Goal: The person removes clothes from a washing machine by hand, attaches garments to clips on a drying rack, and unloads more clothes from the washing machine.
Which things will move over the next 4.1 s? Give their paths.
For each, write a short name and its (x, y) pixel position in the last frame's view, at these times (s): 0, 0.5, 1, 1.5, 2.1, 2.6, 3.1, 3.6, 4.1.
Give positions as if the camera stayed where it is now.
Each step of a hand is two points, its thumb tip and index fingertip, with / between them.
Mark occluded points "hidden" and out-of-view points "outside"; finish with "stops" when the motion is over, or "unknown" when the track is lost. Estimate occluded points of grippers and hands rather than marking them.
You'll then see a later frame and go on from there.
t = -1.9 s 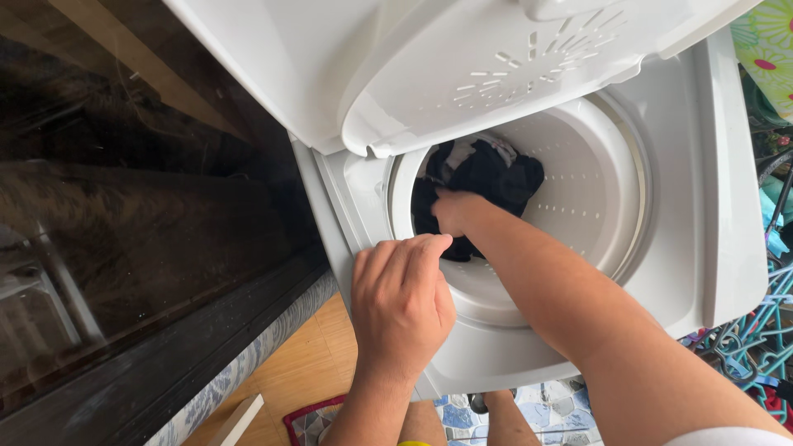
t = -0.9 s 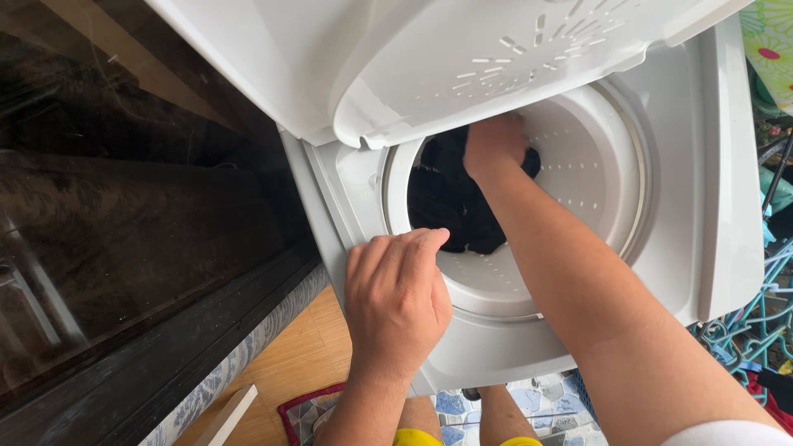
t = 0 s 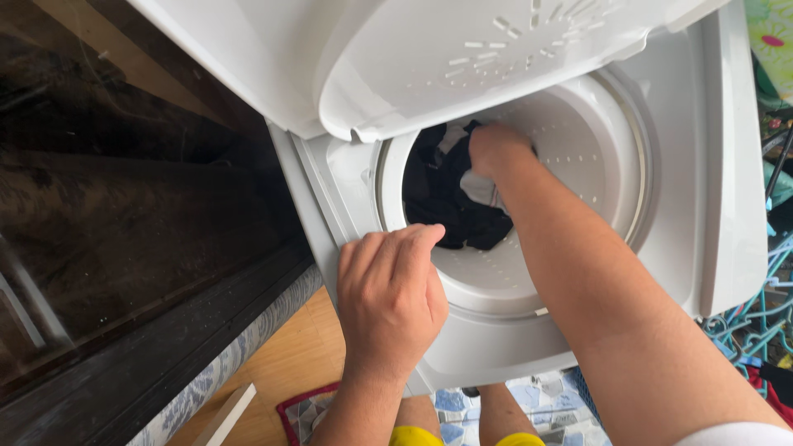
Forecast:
bunch of black socks: hidden hidden hidden hidden hidden (526, 232) (572, 268) outside hidden
pile of dark laundry: (456, 192) (467, 170) (457, 192) (472, 169) (500, 174) (652, 423) stops
left hand: (418, 246)/(434, 227) (425, 244)/(439, 223) (415, 247)/(432, 227) (419, 244)/(434, 222) (442, 250)/(453, 231) (451, 262)/(444, 215) (543, 254)/(531, 249) (697, 304)/(678, 263) unknown
right hand: (490, 169)/(486, 160) (451, 227)/(452, 219) (484, 170)/(486, 168) (458, 208)/(457, 206) (475, 230)/(476, 226) (531, 217)/(515, 199) (598, 231)/(585, 204) outside unknown

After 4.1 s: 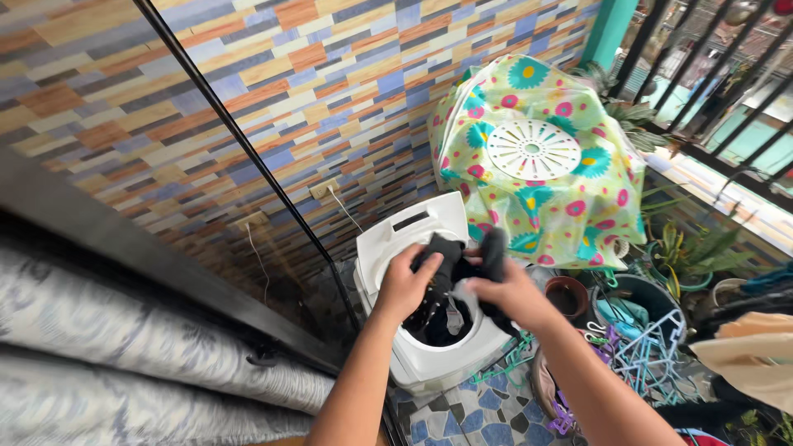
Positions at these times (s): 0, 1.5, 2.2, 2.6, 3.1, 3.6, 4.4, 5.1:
bunch of black socks: (468, 266) (663, 412) outside outside outside outside outside outside
left hand: (437, 259)/(435, 258) (605, 387)/(611, 387) outside outside outside outside outside outside
right hand: (472, 280)/(475, 265) (740, 344)/(718, 344) outside outside outside outside outside outside

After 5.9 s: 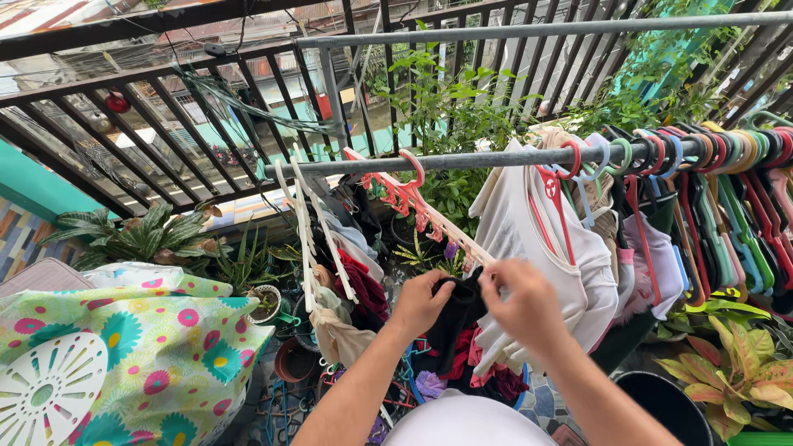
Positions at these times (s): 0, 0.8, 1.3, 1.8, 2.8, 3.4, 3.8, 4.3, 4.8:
bunch of black socks: (458, 310) (461, 292) (468, 292) (472, 290) (435, 293) hidden hidden hidden hidden
pink clip hanger: (419, 206) (411, 195) (416, 197) (416, 200) (400, 192) hidden hidden hidden hidden
left hand: (452, 283)/(450, 278) (451, 264)/(450, 258) (458, 265)/(458, 258) (463, 260)/(465, 257) (407, 349)/(404, 324) outside outside outside outside
right hand: (480, 279)/(485, 271) (459, 262)/(472, 251) (474, 246)/(475, 246) (476, 248)/(478, 248) (424, 302)/(422, 279) outside outside outside outside

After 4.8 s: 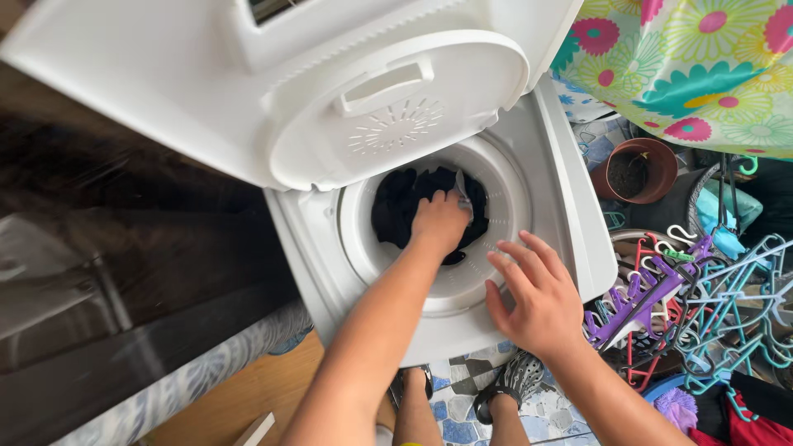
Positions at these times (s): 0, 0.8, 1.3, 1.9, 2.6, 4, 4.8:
black sock: hidden hidden hidden (457, 244) (477, 245) (492, 225) (497, 225)
pile of dark laundry: (421, 208) (424, 220) (425, 220) (433, 234) (433, 234) (415, 203) (431, 208)
left hand: (452, 225)/(459, 216) (442, 222)/(439, 211) (445, 236)/(449, 222) (474, 225)/(478, 227) (434, 225)/(441, 211) (455, 204)/(447, 201) (419, 200)/(404, 187)
right hand: (491, 278)/(491, 253) (488, 288)/(485, 271) (491, 288)/(490, 271) (498, 286)/(498, 254) (543, 274)/(534, 252) (505, 243)/(504, 237) (503, 245)/(503, 238)

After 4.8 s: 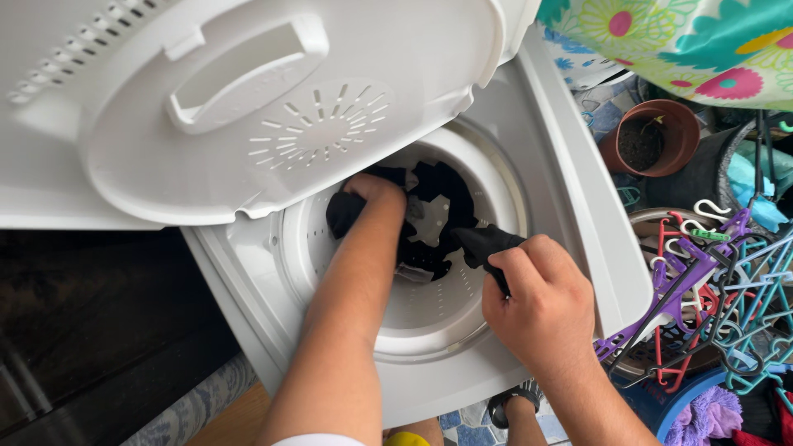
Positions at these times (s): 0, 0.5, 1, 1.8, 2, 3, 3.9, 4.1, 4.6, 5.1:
black sock: (489, 247) (490, 242) (494, 242) (493, 242) (493, 246) (448, 261) (484, 238) (488, 236) (561, 264) hidden
black sock: hidden hidden hidden hidden hidden hidden hidden (411, 236) (397, 243) (440, 383)
pile of dark laundry: (415, 217) (410, 206) (406, 205) (403, 203) (412, 212) (400, 305) (416, 224) (482, 441) stops
left hand: (402, 207)/(385, 191) (424, 213)/(424, 197) (430, 171)/(424, 163) (447, 230)/(447, 226) (444, 207)/(432, 193) (411, 241)/(402, 282) (454, 247)/(450, 248) (419, 218)/(417, 227) (406, 209)/(405, 189) (416, 303)/(439, 155)
right hand: (499, 273)/(498, 265) (500, 270)/(498, 260) (509, 266)/(504, 257) (507, 269)/(503, 259) (509, 272)/(505, 262) (455, 287)/(462, 248) (515, 269)/(503, 215) (523, 266)/(512, 212) (630, 282)/(608, 239) unknown

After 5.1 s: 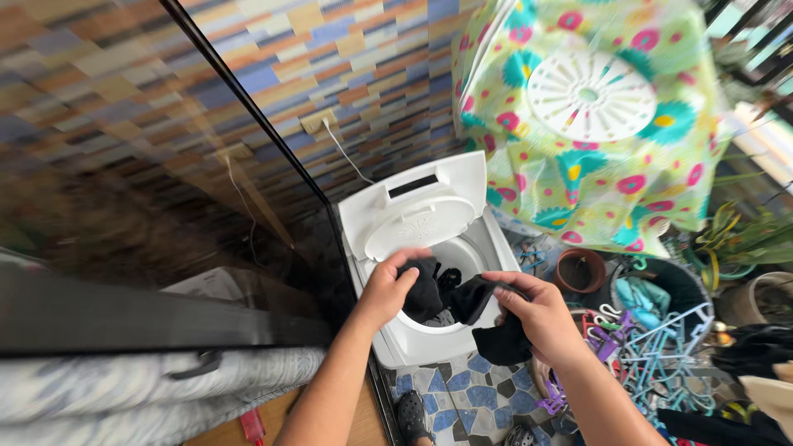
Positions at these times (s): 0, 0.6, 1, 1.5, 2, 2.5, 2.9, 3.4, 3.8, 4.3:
black sock: (489, 316) (516, 354) (520, 309) (535, 323) (548, 321) (539, 406) outside outside outside outside
black sock: (421, 287) (453, 279) (460, 261) (458, 307) (483, 299) (522, 410) outside outside outside (742, 423)
left hand: (416, 273)/(419, 247) (447, 270)/(453, 271) (440, 237)/(455, 240) (466, 246)/(479, 259) (457, 282)/(488, 289) (562, 425)/(555, 367) outside outside outside (746, 406)/(744, 393)
right hand: (499, 291)/(485, 276) (503, 329)/(497, 329) (549, 328)/(543, 311) (549, 303)/(540, 291) (596, 319)/(575, 292) (595, 412)/(604, 396) outside outside outside outside

